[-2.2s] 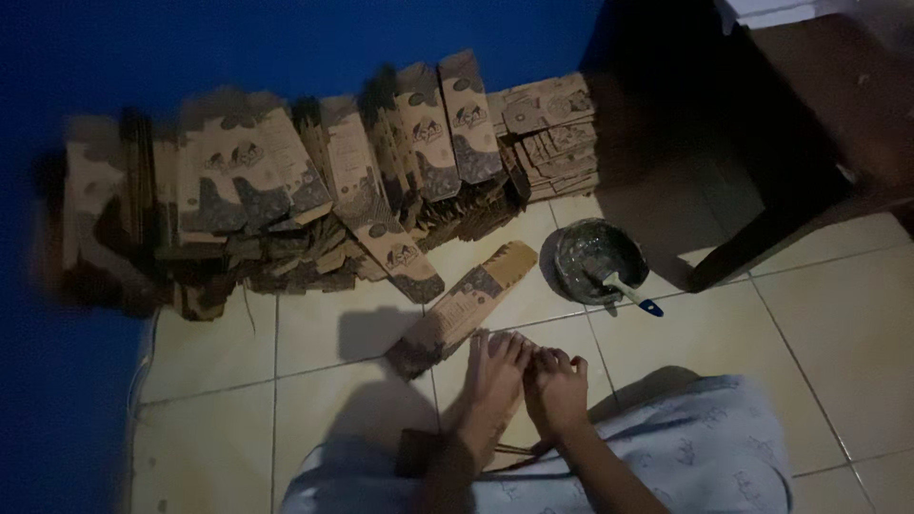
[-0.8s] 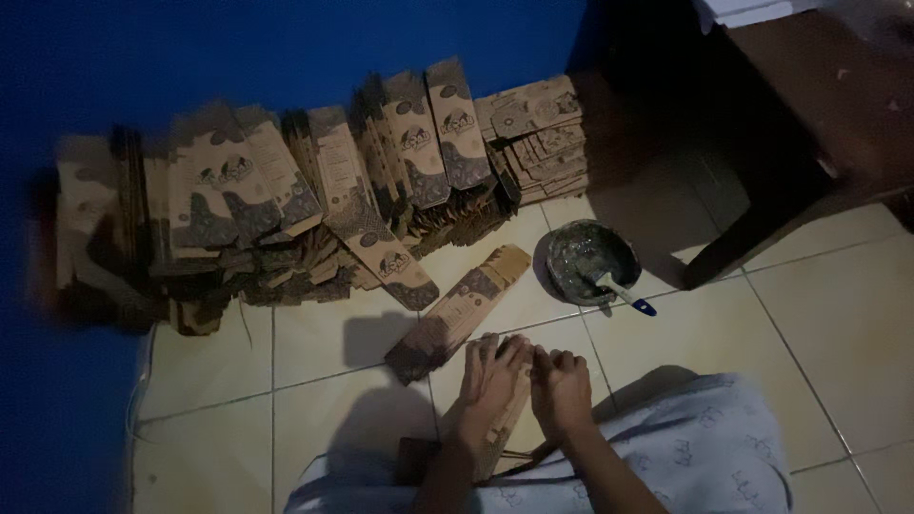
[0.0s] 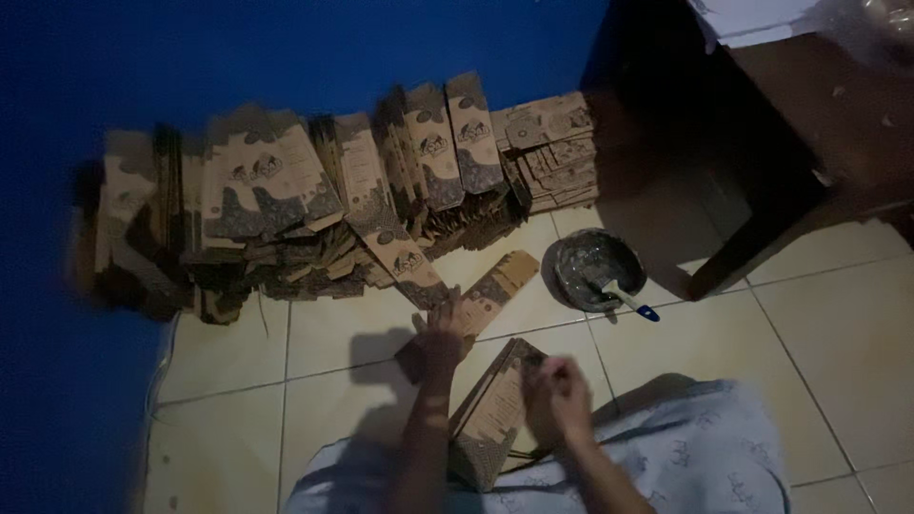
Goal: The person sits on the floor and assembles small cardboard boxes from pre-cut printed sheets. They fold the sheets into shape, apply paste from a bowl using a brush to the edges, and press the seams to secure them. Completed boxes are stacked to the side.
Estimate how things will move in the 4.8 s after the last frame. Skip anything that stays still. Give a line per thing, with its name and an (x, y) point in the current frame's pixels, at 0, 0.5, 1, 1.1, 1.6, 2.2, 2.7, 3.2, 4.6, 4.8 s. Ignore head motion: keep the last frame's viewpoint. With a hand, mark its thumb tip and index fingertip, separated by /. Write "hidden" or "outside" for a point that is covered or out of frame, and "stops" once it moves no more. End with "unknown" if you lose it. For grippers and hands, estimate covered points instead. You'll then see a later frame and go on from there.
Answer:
printed brown cardboard sleeve: (476, 308) (485, 289) (502, 316) (503, 355) (510, 393) (498, 398) (498, 402) (493, 382) hidden hidden
left hand: (474, 339)/(454, 286) (502, 302)/(481, 245) (533, 340)/(504, 271) (534, 369)/(512, 294) (525, 355)/(532, 327) (515, 381)/(523, 350) (497, 388)/(489, 369) (505, 417)/(506, 390) (528, 413)/(516, 385) (487, 340)/(476, 303)
right hand: (547, 372)/(549, 367) (526, 405)/(519, 406) (547, 370)/(543, 371) (562, 346)/(557, 349) (545, 372)/(546, 348) (529, 375)/(529, 359) (538, 370)/(544, 356) (558, 361)/(553, 345) (546, 393)/(550, 392) (536, 370)/(535, 367)

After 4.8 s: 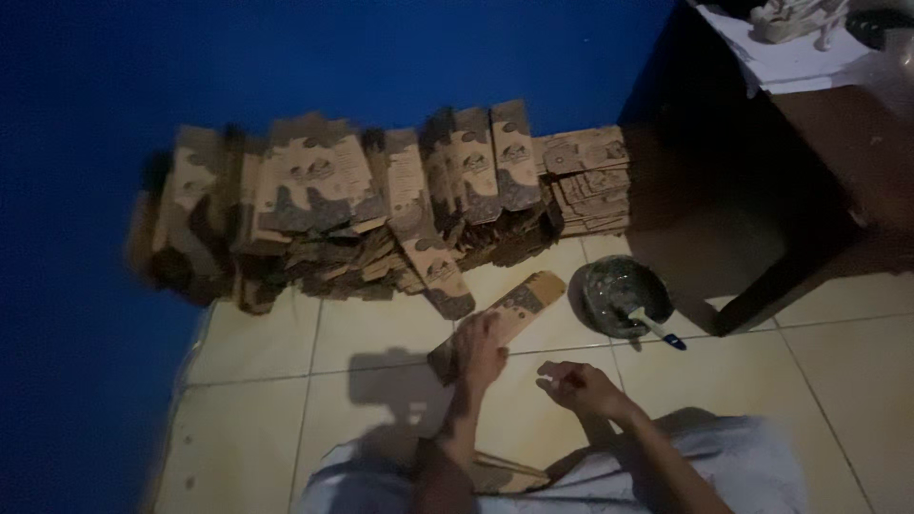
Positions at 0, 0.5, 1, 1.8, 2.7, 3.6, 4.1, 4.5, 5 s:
printed brown cardboard sleeve: (497, 324) (518, 362) (510, 372) (513, 374) hidden hidden hidden hidden hidden
printed brown cardboard sleeve: hidden (494, 304) (494, 304) (494, 304) (520, 375) (513, 380) (525, 385) hidden hidden
printed brown cardboard sleeve: hidden hidden hidden hidden (494, 320) (494, 320) (505, 316) (524, 386) (517, 390)
left hand: (502, 352)/(494, 315) (524, 397)/(520, 337) (546, 372)/(549, 337) (534, 346)/(528, 324) (550, 367)/(557, 330) (545, 369)/(547, 345) (510, 346)/(494, 298) (549, 352)/(554, 318) (540, 371)/(552, 340)
right hand: (549, 385)/(547, 382) (560, 357)/(563, 353) (555, 357)/(559, 351) (558, 367)/(553, 351) (563, 353)/(567, 348) (552, 376)/(560, 346) (583, 350)/(580, 340) (570, 364)/(565, 350) (558, 366)/(561, 348)

